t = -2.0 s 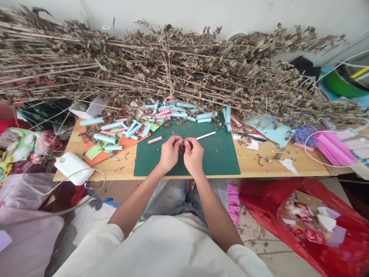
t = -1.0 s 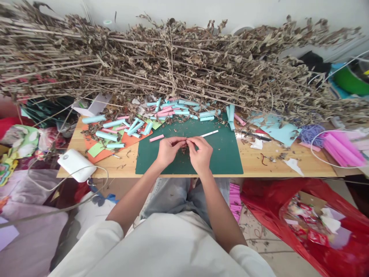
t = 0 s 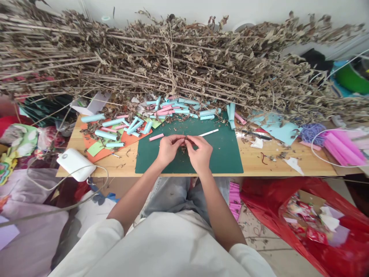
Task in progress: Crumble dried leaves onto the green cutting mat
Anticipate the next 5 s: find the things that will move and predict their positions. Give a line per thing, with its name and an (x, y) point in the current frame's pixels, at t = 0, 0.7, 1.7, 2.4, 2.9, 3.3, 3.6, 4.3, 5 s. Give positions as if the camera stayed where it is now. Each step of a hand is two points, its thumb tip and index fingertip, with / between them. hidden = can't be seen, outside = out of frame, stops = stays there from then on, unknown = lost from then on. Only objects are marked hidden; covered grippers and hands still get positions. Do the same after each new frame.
dried leaf clump: hidden hidden hidden hidden hidden hidden (165, 117) (170, 119) (177, 138)
left hand: (185, 139)/(186, 138) (183, 137)/(184, 135) (184, 141)/(187, 140) (185, 143)/(187, 144) (179, 136)/(183, 136) (161, 120)/(170, 116) (162, 116)/(171, 114) (171, 120)/(175, 120) (181, 143)/(182, 133)
right hand: (188, 140)/(185, 137) (191, 140)/(187, 137) (188, 142)/(184, 142) (189, 142)/(185, 143) (189, 141)/(185, 140) (186, 141)/(185, 143) (187, 141)/(185, 142) (188, 138)/(190, 127) (181, 138)/(183, 133)

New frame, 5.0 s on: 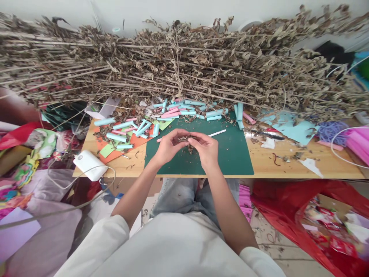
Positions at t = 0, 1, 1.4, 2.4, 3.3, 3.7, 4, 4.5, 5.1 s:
dried leaf clump: (184, 138) (189, 140) stops
right hand: (188, 139)/(190, 134) (191, 142)/(187, 140) (193, 140)/(192, 138) (194, 139)/(194, 137) (190, 143)/(190, 142) (196, 140)/(193, 139) (193, 141)/(190, 137) (194, 139)/(193, 139) (193, 142)/(190, 137)

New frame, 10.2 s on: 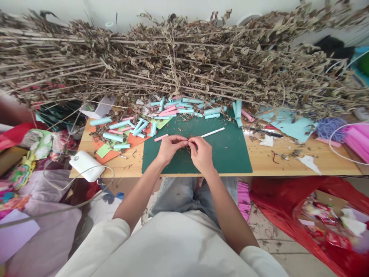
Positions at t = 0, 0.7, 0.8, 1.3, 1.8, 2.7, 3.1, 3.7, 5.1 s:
right hand: (191, 142)/(187, 144) (193, 141)/(190, 138) (191, 141)/(189, 136) (192, 141)/(188, 141) (190, 143)/(187, 142) (190, 142)/(188, 139) (193, 141)/(189, 142) (194, 140)/(191, 137) (193, 139)/(189, 138)

